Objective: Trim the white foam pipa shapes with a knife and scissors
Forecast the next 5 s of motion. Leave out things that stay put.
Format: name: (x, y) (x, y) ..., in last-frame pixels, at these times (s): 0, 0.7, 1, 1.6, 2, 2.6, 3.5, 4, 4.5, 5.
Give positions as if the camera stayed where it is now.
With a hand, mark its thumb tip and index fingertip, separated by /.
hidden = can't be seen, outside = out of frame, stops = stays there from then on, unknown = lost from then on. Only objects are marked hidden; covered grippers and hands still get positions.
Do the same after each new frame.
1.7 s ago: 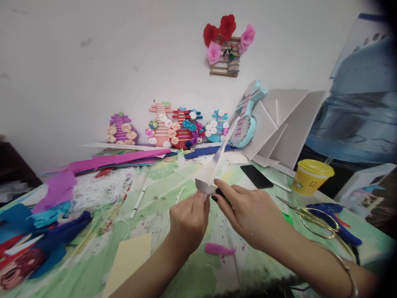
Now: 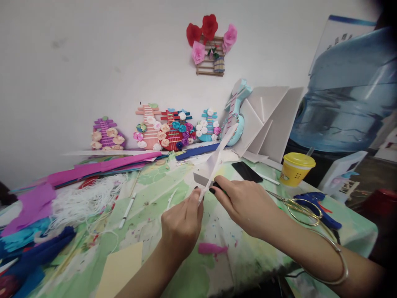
white foam pipa cutout: (212, 169) (208, 172) (206, 172) (210, 173) (198, 170) (197, 167) (200, 165) (202, 167) (204, 170) (204, 173)
green and black utility knife: (217, 185) (215, 180) (214, 178) (223, 179) (206, 180) (194, 177) (205, 173) (211, 169) (213, 167) (214, 168)
left hand: (200, 201)/(200, 191) (196, 202)/(198, 191) (192, 199)/(193, 189) (195, 201)/(197, 191) (189, 189)/(190, 184) (188, 185)/(184, 189) (189, 186)/(187, 182) (188, 188)/(187, 182) (190, 191)/(190, 187) (187, 191)/(188, 183)
right hand: (215, 189)/(221, 194) (214, 182)/(221, 186) (213, 181)/(220, 183) (222, 180)/(228, 184) (205, 181)/(213, 184) (196, 182)/(201, 181) (205, 177)/(212, 180) (212, 172)/(216, 176) (214, 169)/(217, 173) (216, 171)/(219, 174)

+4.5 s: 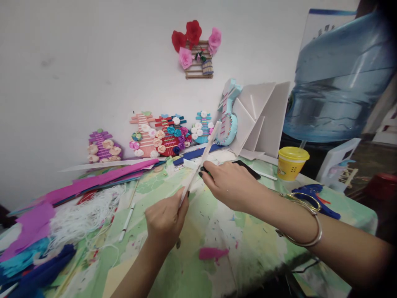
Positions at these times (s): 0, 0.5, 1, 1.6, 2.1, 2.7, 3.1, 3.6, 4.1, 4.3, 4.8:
white foam pipa cutout: (197, 174) (197, 176) (195, 173) (192, 161) (192, 163) (191, 165) (175, 172) (177, 176) (176, 174) (177, 175) (180, 173)
green and black utility knife: (205, 170) (207, 171) (201, 171) (192, 171) (196, 170) (198, 170) (216, 181) (181, 158) (172, 158) (175, 159) (186, 161)
left hand: (184, 196)/(184, 192) (182, 197)/(182, 189) (191, 189)/(190, 178) (186, 180)/(185, 177) (185, 180)/(184, 174) (186, 177)/(186, 182) (164, 170)/(164, 168) (163, 176)/(165, 168) (166, 179)/(168, 169) (166, 179)/(167, 169) (171, 179)/(172, 170)
right hand: (206, 172)/(210, 175) (208, 174)/(212, 176) (203, 175)/(207, 177) (192, 174)/(195, 176) (198, 173)/(197, 171) (198, 174)/(202, 173) (209, 184)/(217, 182) (185, 161)/(185, 165) (183, 163)/(179, 164) (190, 165)/(184, 166) (196, 168)/(193, 171)

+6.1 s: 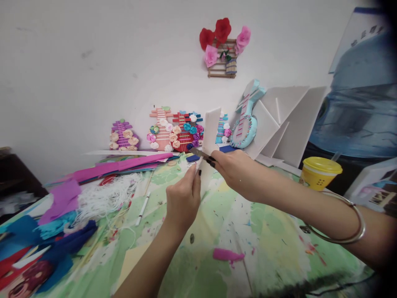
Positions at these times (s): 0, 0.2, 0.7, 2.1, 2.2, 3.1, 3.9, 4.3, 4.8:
white foam pipa cutout: (207, 170) (207, 170) (208, 169) (206, 165) (199, 164) (216, 218) (212, 201) (218, 182) (211, 169)
green and black utility knife: (212, 160) (211, 160) (211, 162) (214, 160) (225, 141) (264, 204) (260, 200) (261, 198) (260, 196)
left hand: (198, 175)/(197, 166) (197, 174)/(197, 166) (199, 175)/(198, 167) (200, 174)/(198, 165) (192, 171)/(192, 165) (193, 179)/(194, 181) (187, 176)/(186, 180) (194, 185)/(194, 178) (189, 184)/(186, 178)
right hand: (222, 170)/(219, 171) (224, 171)/(220, 173) (225, 172)/(223, 175) (232, 170)/(224, 170) (237, 154)/(231, 154) (247, 190)/(244, 185) (244, 184)/(243, 180) (248, 178)/(247, 174) (247, 182)/(246, 174)

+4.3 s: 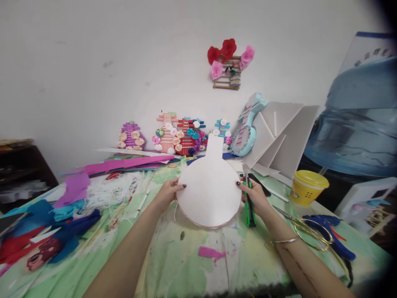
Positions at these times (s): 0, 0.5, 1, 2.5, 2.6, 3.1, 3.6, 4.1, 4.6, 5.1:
white foam pipa cutout: (210, 185) (205, 173) (209, 174) (211, 180) (211, 177) (212, 169) (212, 170) stops
left hand: (188, 185)/(189, 180) (184, 185)/(183, 179) (189, 198)/(189, 189) (192, 198)/(189, 193) (192, 195)/(188, 190) (189, 190)/(186, 186) (190, 190)/(187, 188) stops

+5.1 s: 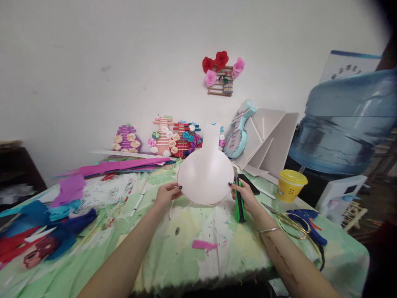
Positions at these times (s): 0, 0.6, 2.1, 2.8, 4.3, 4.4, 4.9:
white foam pipa cutout: (207, 171) (205, 172) (200, 207) (188, 266) (183, 294) (183, 295) (180, 297)
green and black utility knife: (239, 200) (239, 201) (238, 178) (222, 241) (221, 268) (220, 269) (226, 270)
left hand: (183, 186)/(181, 185) (181, 185)/(180, 183) (167, 172)/(170, 169) (189, 177)/(185, 191) (193, 184)/(181, 199) (193, 184)/(181, 199) (191, 185)/(178, 201)
right hand: (230, 185)/(232, 181) (229, 185)/(232, 182) (232, 180)/(230, 178) (221, 250)/(212, 238) (222, 277)/(208, 252) (221, 278)/(209, 255) (227, 280)/(210, 249)

